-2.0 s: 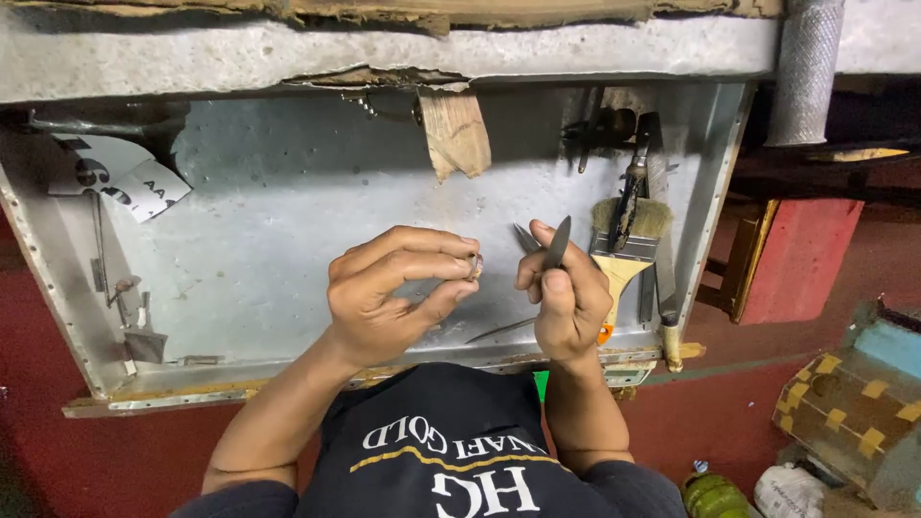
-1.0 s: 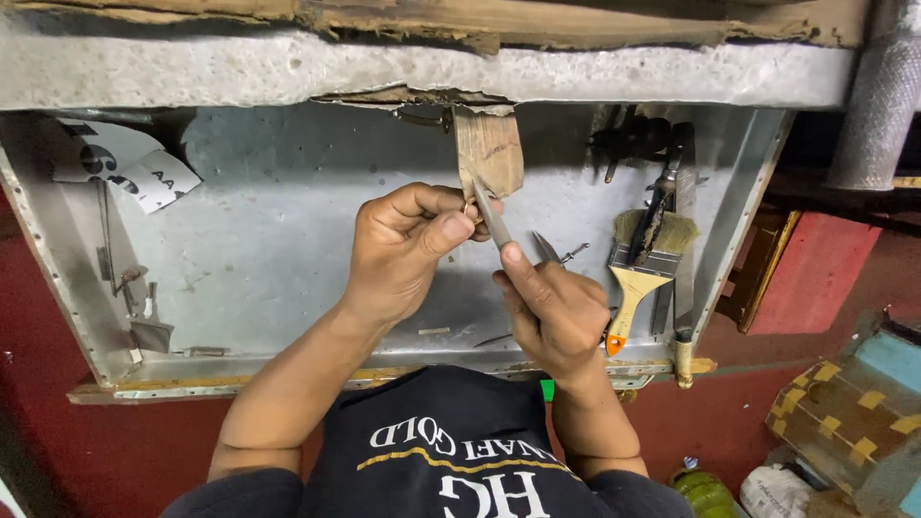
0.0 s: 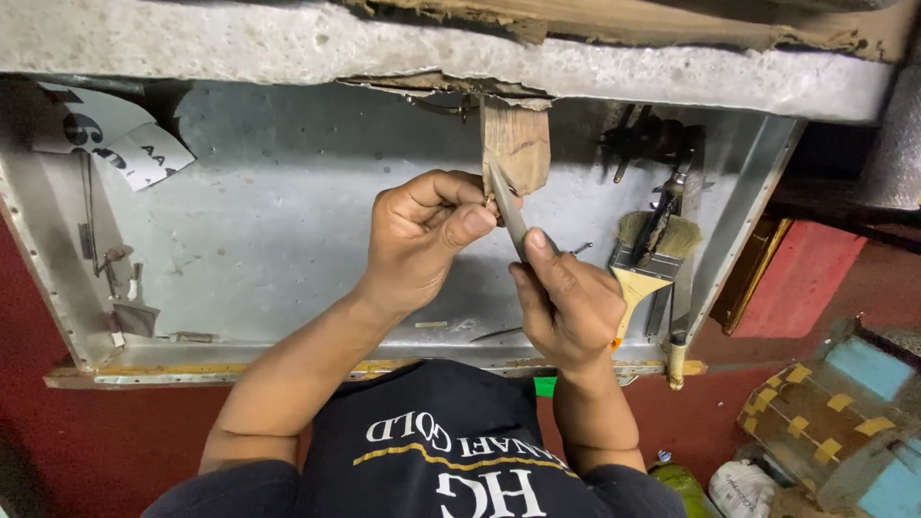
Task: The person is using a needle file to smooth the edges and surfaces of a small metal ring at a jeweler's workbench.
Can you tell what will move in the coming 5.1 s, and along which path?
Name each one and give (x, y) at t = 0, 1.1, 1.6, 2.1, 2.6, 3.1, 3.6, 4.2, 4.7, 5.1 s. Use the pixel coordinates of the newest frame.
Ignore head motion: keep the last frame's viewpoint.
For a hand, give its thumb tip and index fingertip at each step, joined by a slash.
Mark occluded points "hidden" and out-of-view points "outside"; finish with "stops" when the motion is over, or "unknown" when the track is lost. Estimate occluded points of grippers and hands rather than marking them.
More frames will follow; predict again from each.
pointed steel hand file: (512, 216) (509, 210) (516, 222) (498, 181) (509, 211) (511, 221) (543, 222) (554, 221) (538, 229) (517, 246)
right hand: (523, 264)/(530, 238) (518, 260)/(528, 238) (529, 272)/(537, 247) (513, 242)/(522, 215) (515, 255)/(522, 231) (521, 270)/(529, 248) (554, 266)/(558, 237) (553, 264)/(556, 243) (545, 287)/(560, 269) (532, 308)/(532, 284)

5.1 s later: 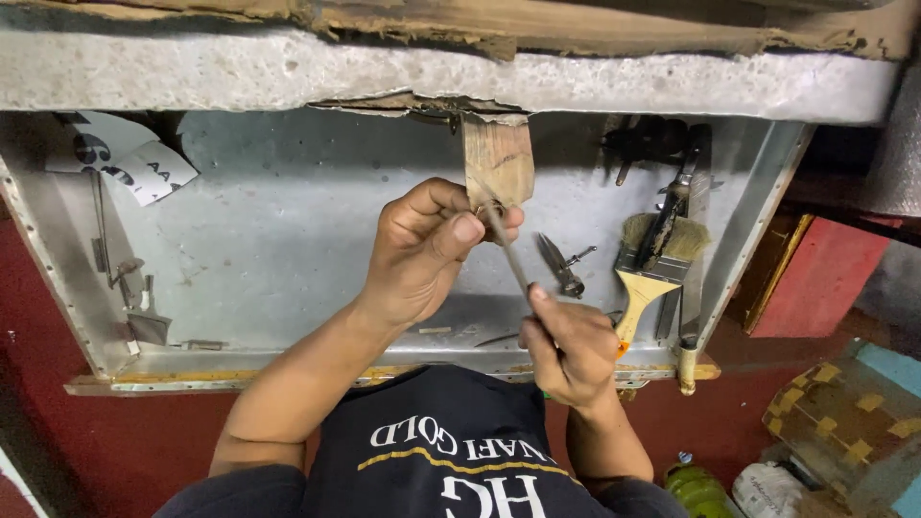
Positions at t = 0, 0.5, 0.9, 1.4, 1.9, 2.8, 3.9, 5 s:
pointed steel hand file: (509, 253) (538, 248) (538, 252) (497, 244) (482, 223) (527, 247) (499, 250) (544, 221)
left hand: (479, 222)/(484, 215) (481, 222)/(478, 214) (479, 226)/(474, 213) (473, 220)/(478, 227) (472, 222)/(484, 221) (477, 225)/(471, 208) (471, 218)/(473, 223) (475, 226)/(467, 205)
right hand: (526, 315)/(525, 292) (536, 316)/(555, 281) (556, 305)/(556, 276) (538, 304)/(528, 288) (549, 287)/(519, 272) (544, 309)/(549, 289) (541, 310)/(530, 285) (552, 294)/(551, 274)

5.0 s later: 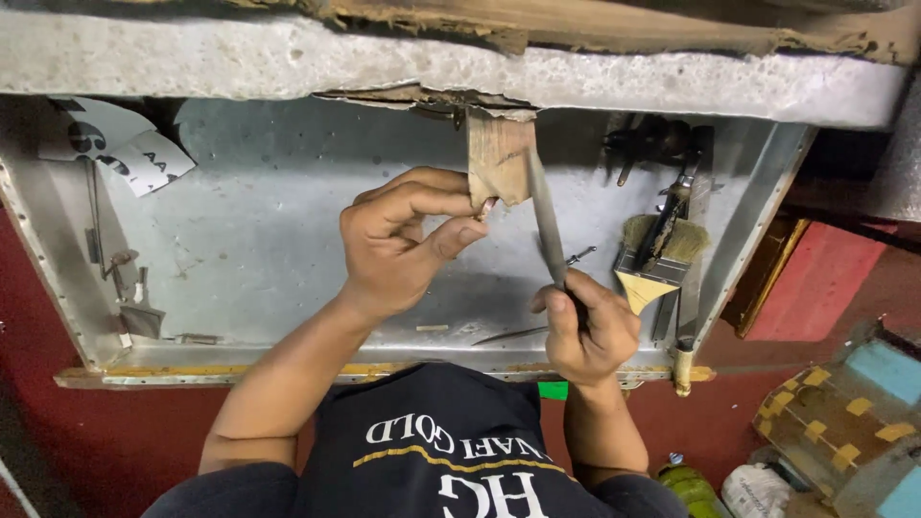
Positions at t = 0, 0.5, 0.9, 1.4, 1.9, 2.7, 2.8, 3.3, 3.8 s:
pointed steel hand file: (547, 222) (516, 245) (499, 212) (510, 234) (519, 234) (532, 236) (511, 207) (504, 202) (518, 227)
left hand: (479, 225)/(472, 204) (468, 219)/(478, 222) (454, 215)/(466, 222) (452, 215)/(464, 223) (459, 215)/(468, 223) (472, 217)/(479, 225) (472, 215)/(475, 226) (471, 213)/(481, 219) (472, 211)/(481, 220)
right hand: (553, 294)/(553, 275) (535, 308)/(533, 301) (532, 272)/(518, 273) (538, 292)/(525, 290) (549, 292)/(532, 294) (562, 296)/(545, 292) (552, 270)/(529, 271) (549, 274)/(528, 272) (555, 291)/(537, 290)

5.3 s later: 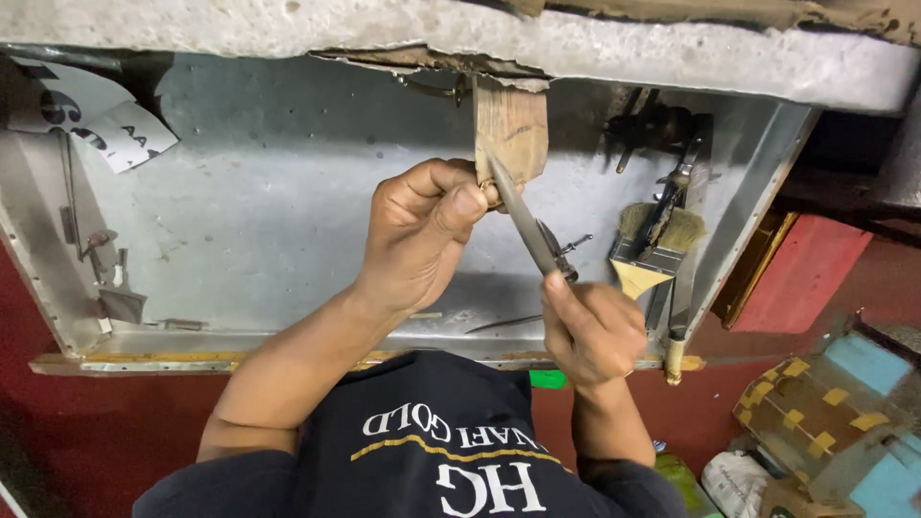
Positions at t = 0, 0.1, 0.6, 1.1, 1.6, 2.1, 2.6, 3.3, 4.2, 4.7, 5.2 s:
small metal ring: (488, 190) (485, 192) (484, 192) (486, 192) (484, 193) (484, 189) (523, 293) (518, 309) (527, 311) stops
pointed steel hand file: (524, 219) (503, 187) (507, 198) (508, 198) (502, 192) (503, 190) (559, 175) (582, 238) (620, 251) (700, 204) (698, 204)
left hand: (475, 192)/(484, 194) (471, 195)/(480, 199) (472, 193)/(481, 196) (469, 196)/(478, 199) (472, 194)/(481, 198) (471, 196)/(480, 198) (522, 314)/(525, 307) (518, 311)/(526, 303) (524, 315)/(533, 292) (534, 332)/(521, 302) (530, 330)/(502, 261)
right hand: (562, 282)/(541, 280) (551, 261)/(533, 259) (553, 269)/(529, 265) (556, 266)/(531, 255) (547, 260)/(527, 256) (547, 257)/(532, 254) (529, 289)/(566, 237) (507, 313)/(519, 301) (526, 310)/(537, 301) (586, 272)/(585, 262) (584, 273)/(584, 262)

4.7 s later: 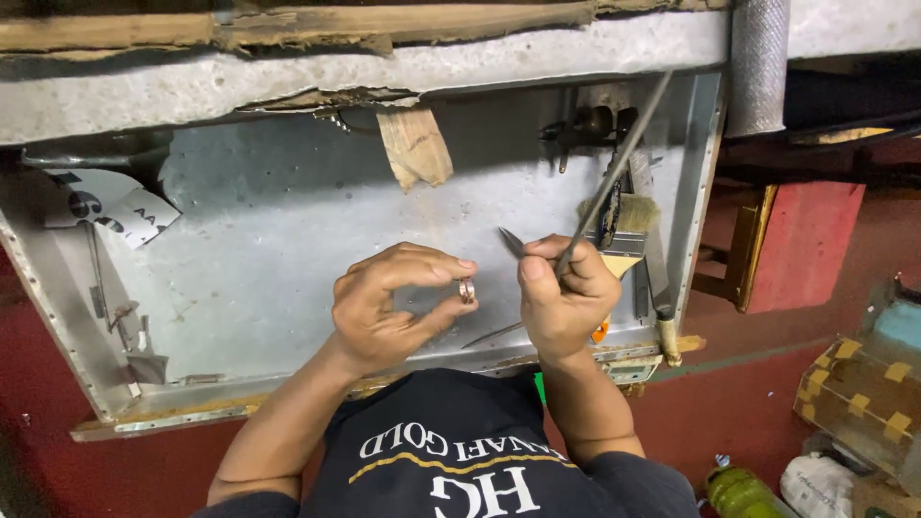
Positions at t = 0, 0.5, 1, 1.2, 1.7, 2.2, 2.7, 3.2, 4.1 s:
small metal ring: (466, 291) (464, 289) (462, 290) (460, 282) (484, 292) (472, 286) (475, 286) (454, 262) (427, 194)
pointed steel hand file: (613, 174) (613, 175) (611, 176) (606, 183) (555, 231) (566, 211) (561, 209) (534, 199) (465, 239)
left hand: (474, 302)/(452, 274) (474, 303)/(431, 243) (475, 310)/(427, 238) (472, 298)/(465, 263) (488, 305)/(483, 278) (480, 295)/(460, 283) (480, 298)/(442, 274) (459, 276)/(452, 261) (412, 205)/(420, 207)
right hand: (531, 253)/(532, 246) (531, 256)/(533, 247) (529, 257)/(531, 249) (521, 262)/(525, 253) (500, 285)/(502, 279) (497, 283)/(504, 272) (491, 285)/(501, 272) (509, 273)/(500, 256) (499, 292)/(491, 282)

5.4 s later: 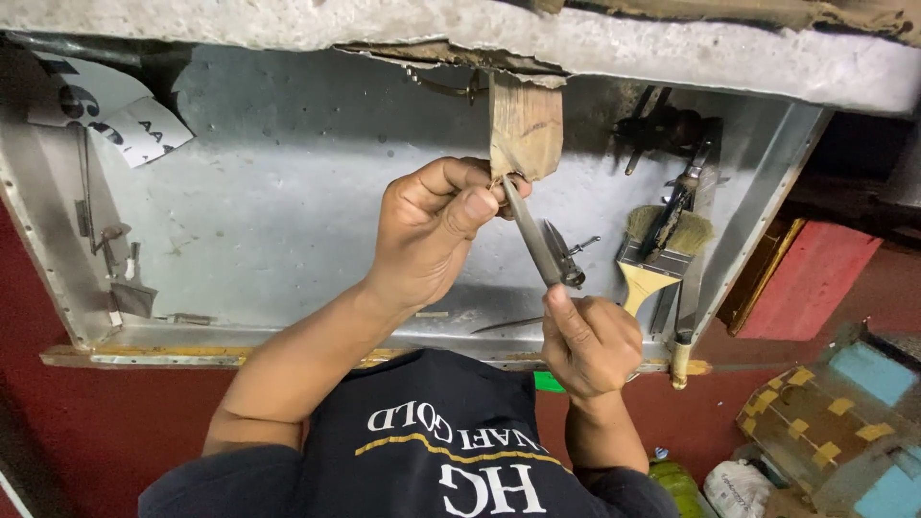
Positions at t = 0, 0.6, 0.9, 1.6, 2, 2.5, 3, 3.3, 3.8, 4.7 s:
pointed steel hand file: (531, 235) (541, 199) (531, 234) (532, 221) (523, 203) (527, 224) (542, 217) (521, 198) (530, 214) (523, 189)
right hand: (565, 298)/(544, 290) (568, 274)/(549, 259) (567, 297)/(546, 288) (575, 292)/(549, 281) (563, 275)/(539, 263) (570, 291)/(544, 278) (567, 290)/(557, 275) (561, 269)/(539, 257) (559, 281)/(544, 271) (557, 269)/(544, 257)

